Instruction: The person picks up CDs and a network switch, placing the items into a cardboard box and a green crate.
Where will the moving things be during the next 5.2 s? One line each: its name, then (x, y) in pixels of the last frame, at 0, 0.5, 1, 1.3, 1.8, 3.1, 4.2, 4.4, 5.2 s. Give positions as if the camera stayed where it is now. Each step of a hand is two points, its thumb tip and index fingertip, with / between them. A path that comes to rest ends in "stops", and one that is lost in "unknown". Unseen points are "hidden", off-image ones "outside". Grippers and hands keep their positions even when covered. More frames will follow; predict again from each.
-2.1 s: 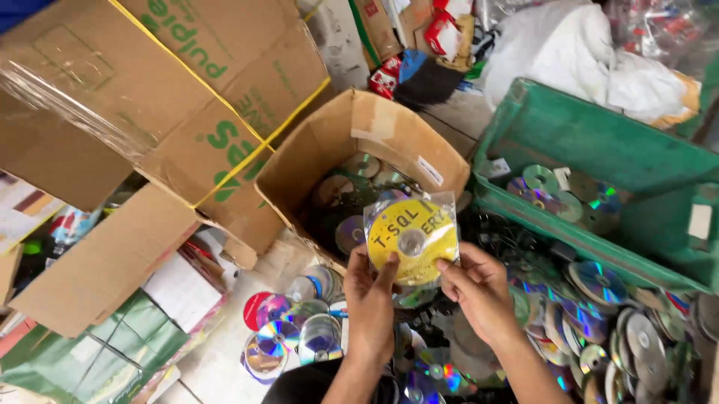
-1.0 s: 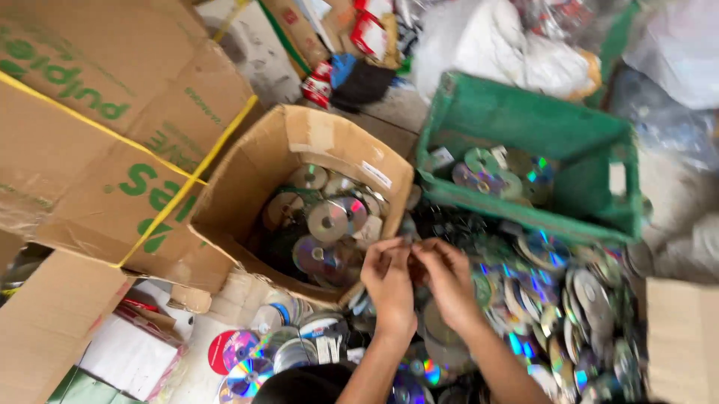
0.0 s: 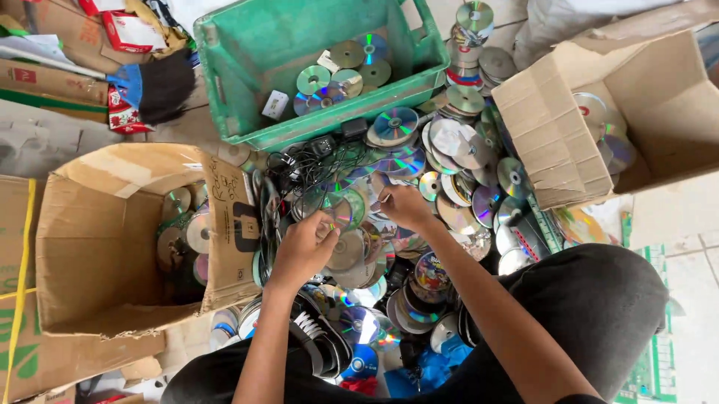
green-labelled music CD: (344, 209) (344, 209) (353, 213) (348, 197) (359, 218) (355, 326) (344, 292) (335, 269) (330, 225)
left hand: (337, 233)/(336, 225) (318, 235)/(315, 223) (319, 231)/(316, 220) (333, 225)/(333, 215) (349, 231)/(349, 214) (376, 352)/(313, 297) (378, 330)/(308, 273) (372, 307)/(299, 258) (361, 266)/(291, 223)
right hand: (382, 203)/(378, 203) (349, 215)/(357, 196) (367, 199)/(378, 207) (371, 177)/(380, 177) (390, 180)/(396, 172) (395, 335)/(397, 296) (388, 305)/(389, 274) (387, 290)/(384, 266) (379, 255)/(378, 234)

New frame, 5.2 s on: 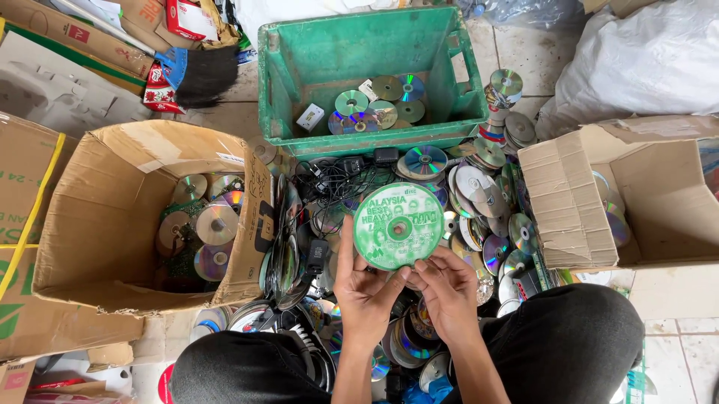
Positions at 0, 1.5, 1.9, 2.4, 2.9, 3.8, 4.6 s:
left hand: (408, 274)/(347, 222) (370, 125)/(372, 123) (374, 191)/(375, 189) (383, 277)/(385, 269) (357, 268)/(357, 261) (352, 236)/(355, 234) (351, 251)/(348, 243)
right hand: (418, 269)/(419, 249) (392, 122)/(386, 133) (402, 185)/(401, 201) (400, 273)/(397, 274) (375, 253)/(371, 248) (362, 216)/(359, 208) (371, 242)/(375, 251)

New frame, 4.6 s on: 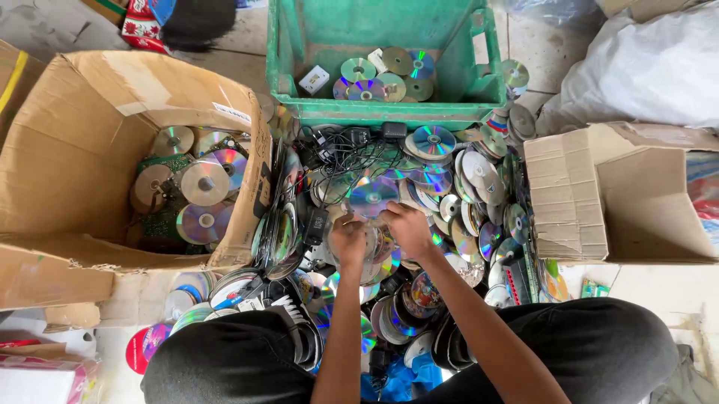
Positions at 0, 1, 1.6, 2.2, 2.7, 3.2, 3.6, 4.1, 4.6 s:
white Max-Pro DVD: (373, 199) (462, 284) (462, 270) (458, 250) (444, 224) (460, 221) (430, 218) (263, 216) (186, 223)
left hand: (358, 222)/(354, 214) (467, 294)/(464, 280) (463, 279)/(459, 258) (452, 263)/(451, 250) (441, 234)/(438, 221) (453, 239)/(451, 222) (407, 214)/(397, 199) (253, 241)/(239, 229) (191, 249)/(160, 246)
right hand: (385, 214)/(388, 223) (503, 250)/(492, 249) (496, 280)/(486, 271) (495, 250)/(479, 241) (481, 224)/(469, 215) (479, 224)/(479, 230) (438, 232)/(443, 228) (290, 220)/(291, 209) (217, 214)/(214, 208)

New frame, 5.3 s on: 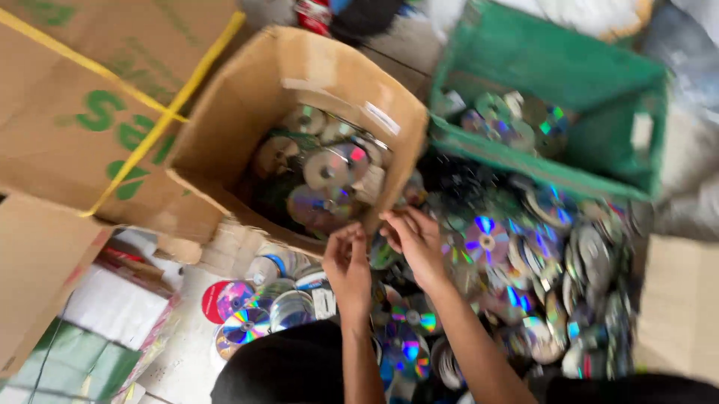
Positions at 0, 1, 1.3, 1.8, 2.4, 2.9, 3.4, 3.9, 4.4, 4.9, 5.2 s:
black network switch with red ports: hidden hidden hidden hidden (602, 370) (586, 376) (587, 359) (592, 277) (554, 270) (627, 312) (684, 316)
left hand: (355, 230)/(359, 225) (587, 334)/(588, 328) (602, 343)/(605, 339) (593, 338)/(597, 335) (596, 357)/(595, 354) (592, 372)/(585, 354) (584, 343)/(580, 330) (561, 279)/(551, 259) (509, 289)/(488, 254) (598, 352)/(563, 260) (633, 348)/(608, 313)
right hand: (389, 214)/(380, 216) (625, 339)/(610, 340) (629, 341)/(618, 343) (600, 330)/(591, 328) (606, 377)/(596, 376) (590, 398)/outside (577, 378)/outside (615, 301)/(627, 299) (594, 292)/(606, 280) (695, 333)/(714, 322) outside

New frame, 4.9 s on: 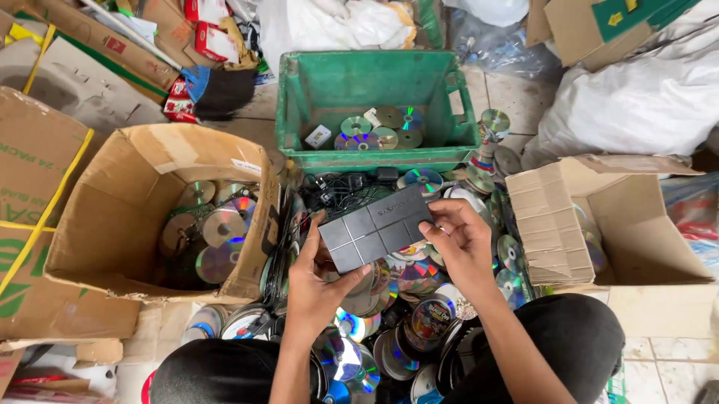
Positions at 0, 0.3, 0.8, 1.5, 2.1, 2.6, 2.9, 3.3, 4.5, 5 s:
black network switch with red ports: (376, 229) (390, 213) (404, 234) (402, 231) (407, 239) (396, 229) (402, 233) (405, 240) (410, 214) (407, 208)
left hand: (367, 268)/(320, 210) (369, 251)/(351, 234) (369, 253)/(362, 267) (378, 268)/(346, 207) (396, 268)/(370, 263) (358, 252)/(341, 226) (365, 257)/(341, 213) (359, 252)/(362, 230) (380, 246)/(384, 243) (387, 246)/(387, 235)
right hand: (425, 224)/(431, 210) (456, 209)/(440, 185) (443, 237)/(449, 209) (437, 235)/(440, 209) (430, 233)/(430, 197) (439, 249)/(430, 215) (449, 253)/(444, 217) (458, 221)/(451, 251) (429, 227)/(451, 181) (404, 240)/(416, 195)

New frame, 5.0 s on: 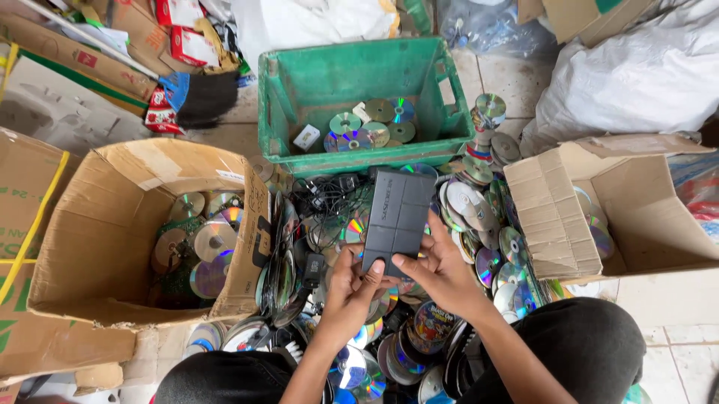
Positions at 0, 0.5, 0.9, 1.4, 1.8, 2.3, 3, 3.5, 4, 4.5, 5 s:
black network switch with red ports: (399, 222) (383, 183) (370, 149) (360, 151) (335, 150) stops
left hand: (380, 266)/(379, 252) (371, 210)/(372, 210) (360, 162)/(358, 167) (359, 155)/(366, 160) (367, 172)/(368, 191) (355, 249)/(355, 253) (370, 261)/(371, 254) (378, 246)/(381, 241) (360, 250)/(356, 245) (352, 252)/(353, 244) (348, 241)/(346, 230)
right hand: (397, 259)/(407, 207) (385, 199)/(386, 170) (372, 148)/(373, 147) (384, 140)/(377, 146) (392, 168)/(392, 186) (405, 209)/(401, 213) (414, 259)/(408, 253) (395, 239)/(389, 239) (381, 228)/(375, 225) (377, 236)/(379, 230) (389, 229)/(387, 221)

